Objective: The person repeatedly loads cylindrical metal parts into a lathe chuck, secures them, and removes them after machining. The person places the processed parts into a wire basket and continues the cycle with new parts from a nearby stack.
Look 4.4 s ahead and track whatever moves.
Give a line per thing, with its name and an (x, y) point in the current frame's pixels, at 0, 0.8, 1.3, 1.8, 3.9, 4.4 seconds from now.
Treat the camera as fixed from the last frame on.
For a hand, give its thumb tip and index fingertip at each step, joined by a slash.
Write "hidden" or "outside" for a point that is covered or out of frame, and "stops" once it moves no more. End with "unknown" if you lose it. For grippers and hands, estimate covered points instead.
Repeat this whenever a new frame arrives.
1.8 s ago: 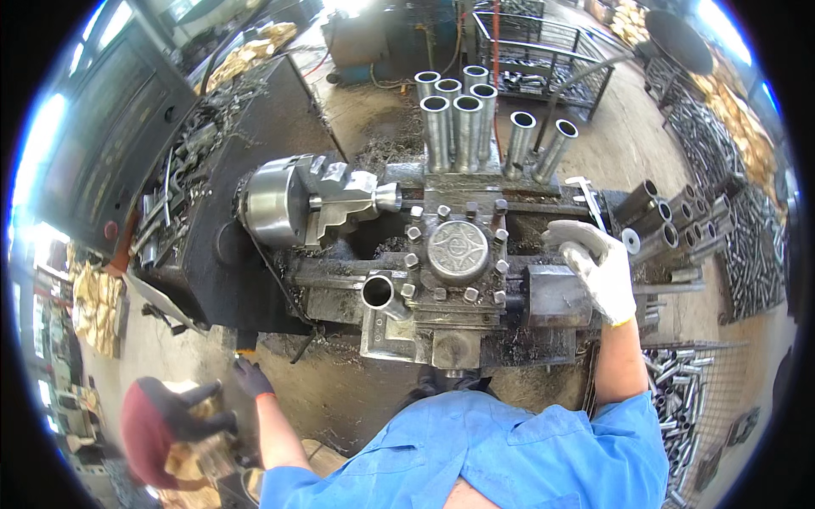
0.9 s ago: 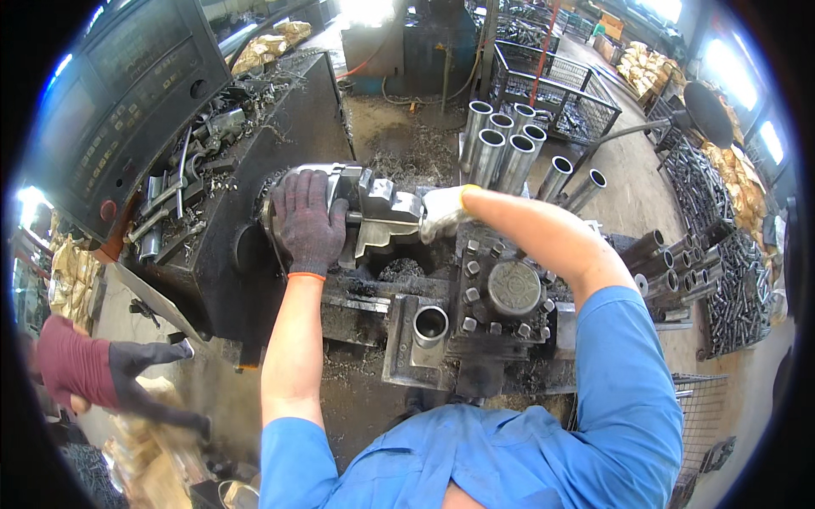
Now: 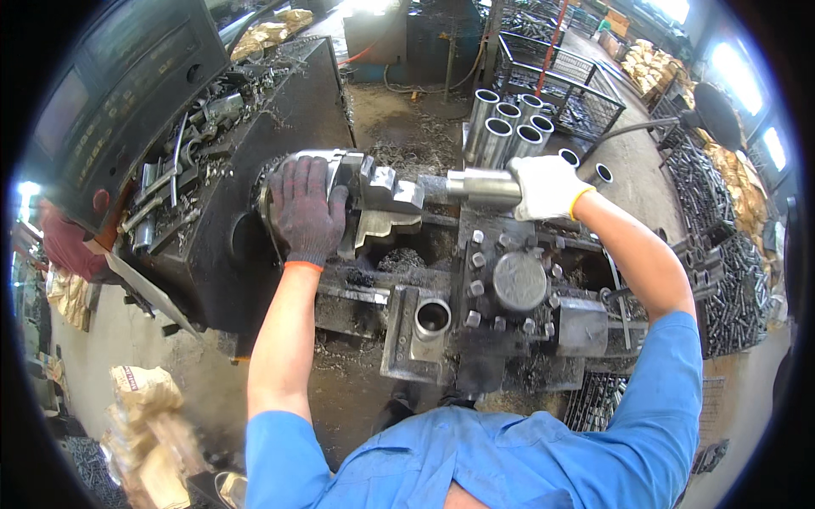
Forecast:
flared steel tube: (486, 186) (430, 382) (502, 372) stops
flared steel tube: (430, 324) (430, 324) (433, 305) (335, 328) (436, 213) (436, 213)
steel half sleeve: (490, 195) (384, 380) (356, 359) (325, 334) hidden hidden
steel half sleeve: (490, 181) (407, 387) (407, 387) (376, 369) hidden hidden
left hand: (339, 187)/(317, 159) (363, 356)/(389, 348) (446, 323)/(423, 278) (299, 290)/(339, 292) (189, 323)/(171, 312) (175, 217)/(146, 188)
right hand: (515, 212)/(516, 177) (417, 417)/(424, 383) (487, 392)/(499, 374) (400, 356)/(412, 343) (583, 256)/(592, 230) (591, 369)/(600, 344)

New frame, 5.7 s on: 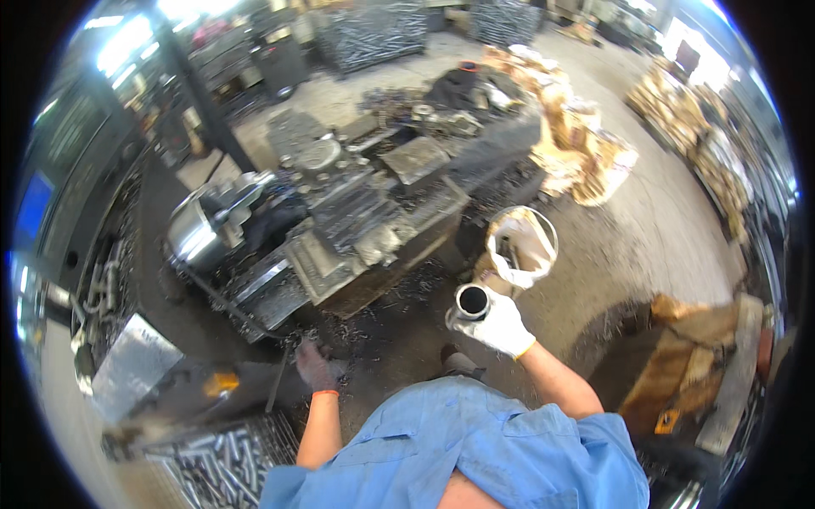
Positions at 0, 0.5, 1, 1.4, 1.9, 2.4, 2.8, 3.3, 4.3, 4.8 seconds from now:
flared steel tube: (469, 307) (376, 216) (374, 211) (374, 211) (374, 211) (374, 211) (374, 211) (374, 211) (374, 211) (284, 295)
flared steel tube: hidden (266, 180) (266, 180) (266, 180) (266, 180) (268, 178) (289, 136) (257, 223) hidden hidden
steel half sleeve: hidden hidden hidden hidden hidden hidden (309, 144) (278, 249) (315, 299) (292, 310)
steel half sleeve: hidden hidden hidden hidden hidden hidden (312, 136) (295, 234) (327, 260) (327, 268)
left hand: (304, 339)/(314, 341) (228, 409)/(226, 417) (242, 305)/(222, 308) (214, 221)/(183, 221) (212, 224)/(182, 222) (213, 226)/(183, 224) (212, 233)/(183, 229) (271, 247)/(273, 228) (285, 282)/(314, 272) (276, 283)/(292, 282)
right hand: (454, 324)/(460, 296) (380, 239)/(373, 218) (285, 167)/(289, 152) (276, 152)/(274, 166) (318, 120)/(325, 115) (285, 194)/(295, 193) (321, 148)/(317, 130) (285, 242)/(287, 258) (445, 226)/(449, 200) (340, 281)/(339, 263)

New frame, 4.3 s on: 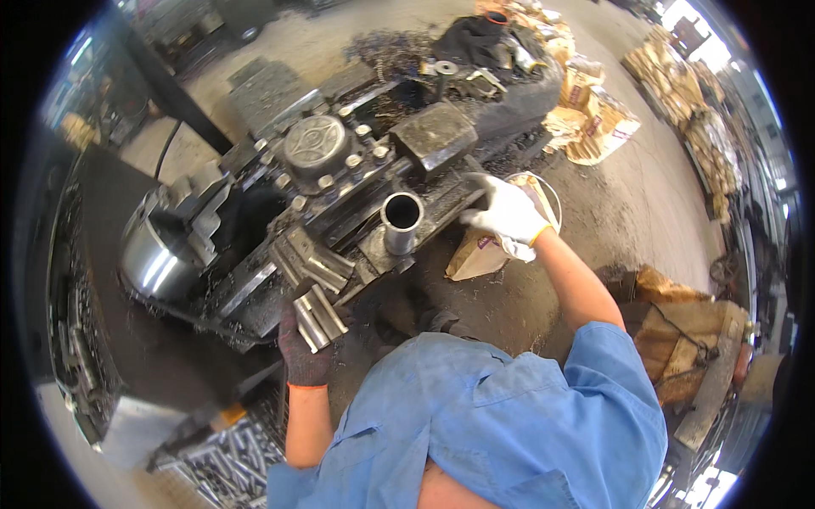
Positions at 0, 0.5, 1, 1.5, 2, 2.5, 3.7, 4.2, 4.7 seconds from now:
flared steel tube: (401, 223) (285, 332) (192, 218) (241, 166) (224, 172) (210, 183) hidden hidden hidden
steel half sleeve: (318, 318) (291, 332) (221, 231) hidden hidden hidden hidden hidden hidden
steel half sleeve: (326, 266) (323, 268) (229, 209) hidden hidden hidden hidden hidden hidden
left hand: (278, 301)/(311, 284) (267, 304)/(284, 295) (145, 259)/(159, 206) (202, 215)/(181, 194) (247, 437)/(258, 428) (235, 436)/(232, 438) (576, 452)/(569, 450) (638, 353)/(640, 347) (478, 500)/(477, 496)
right hand: (468, 219)/(471, 183) (342, 284)/(337, 261) (236, 264)/(227, 199) (277, 172)/(261, 152) (252, 179)/(229, 161) (296, 141)/(276, 101) (364, 413)/(355, 416) (394, 467)/(386, 464) (368, 494)/(364, 486)

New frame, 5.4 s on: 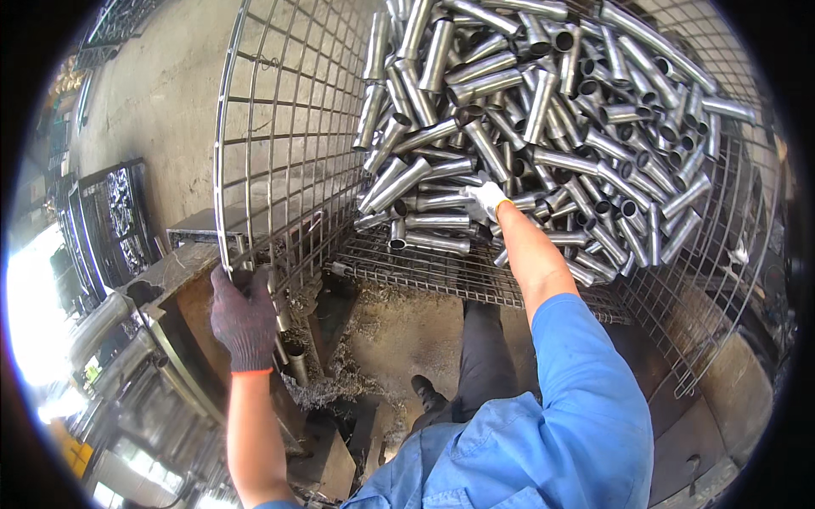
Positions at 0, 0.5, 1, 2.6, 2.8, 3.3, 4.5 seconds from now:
flared steel tube: hidden hidden hidden (268, 501) (267, 504) (260, 480) outside
flared steel tube: hidden hidden (405, 432) outside stops
flared steel tube: hidden hidden (393, 442) outside stops
left hand: (259, 273)/(233, 270) (266, 268)/(240, 261) (394, 415)/(361, 379) (289, 507)/outside outside outside outside
right hand: (461, 189)/(470, 186) (451, 178)/(465, 184) (413, 444)/(400, 440) (258, 506)/(255, 498) outside (270, 492)/(260, 483) outside

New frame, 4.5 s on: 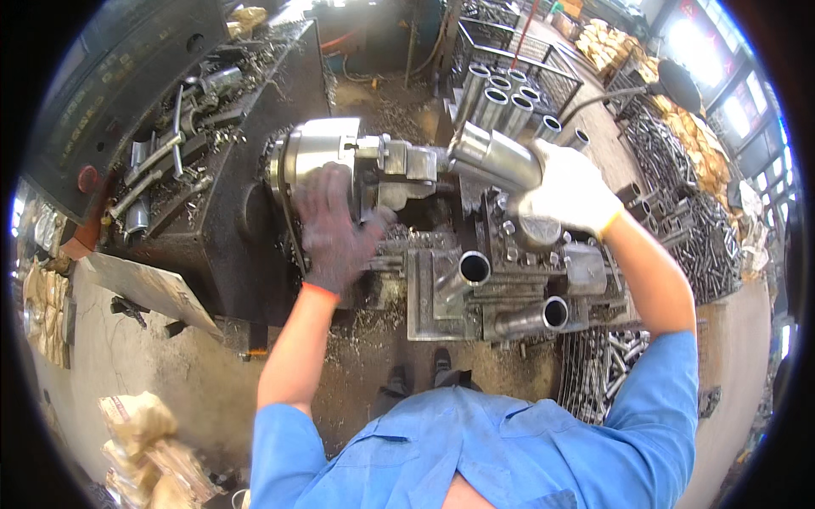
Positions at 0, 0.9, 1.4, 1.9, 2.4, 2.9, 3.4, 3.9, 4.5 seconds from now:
flared steel tube: (494, 158) (565, 345) (530, 318) stops
flared steel tube: (532, 318) (532, 318) (392, 348) (383, 299) (481, 155) (447, 175) (439, 172) (449, 174) (449, 174)
steel half sleeve: (490, 171) (460, 324) (371, 353) (373, 312) (475, 165) hidden hidden hidden hidden
steel half sleeve: (504, 153) (449, 314) (449, 314) (395, 304) (479, 150) hidden hidden hidden hidden
left hand: (392, 213)/(352, 168) (480, 342)/(460, 298) (347, 305)/(387, 308) (321, 291)/(359, 271) (375, 301)/(364, 281) (233, 369)/(246, 365) (228, 368)/(247, 375) (214, 350)/(202, 347) (175, 169)/(147, 141)
right hand: (515, 211)/(527, 169) (542, 367)/(543, 348) (472, 362)/(476, 342) (397, 340)/(410, 299) (502, 165)/(487, 141) (465, 201)/(453, 176) (449, 193)/(436, 167) (563, 198)/(562, 172) (582, 313)/(583, 295)

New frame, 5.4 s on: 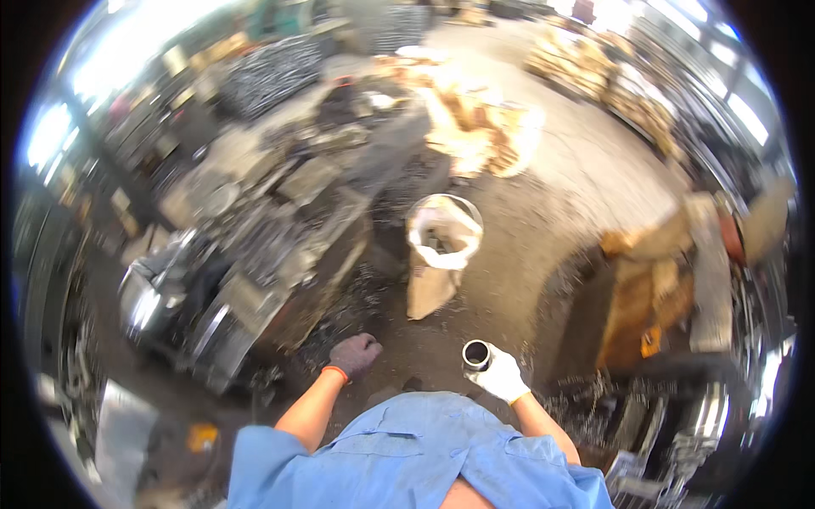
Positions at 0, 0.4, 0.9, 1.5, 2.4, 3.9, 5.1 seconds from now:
flared steel tube: hidden (187, 239) (187, 239) (194, 249) (202, 242) (419, 255) hidden
flared steel tube: (476, 358) (300, 259) (274, 240) (274, 240) (274, 240) (274, 240) (174, 279)
steel half sleeve: hidden hidden hidden hidden hidden (258, 354) (198, 297)
steel half sleeve: hidden hidden hidden hidden hidden (264, 309) (215, 285)
left hand: (384, 352)/(378, 348) (234, 455)/(238, 452) (222, 472)/(227, 470) (237, 376)/(226, 374) (162, 298)/(132, 292) (231, 346)/(246, 330) (173, 305)/(182, 284)
right hand: (473, 376)/(481, 354) (312, 281)/(304, 259) (301, 237)/(293, 233) (205, 247)/(209, 238) (204, 249)/(212, 247) (437, 266)/(441, 264) (202, 311)/(210, 294)

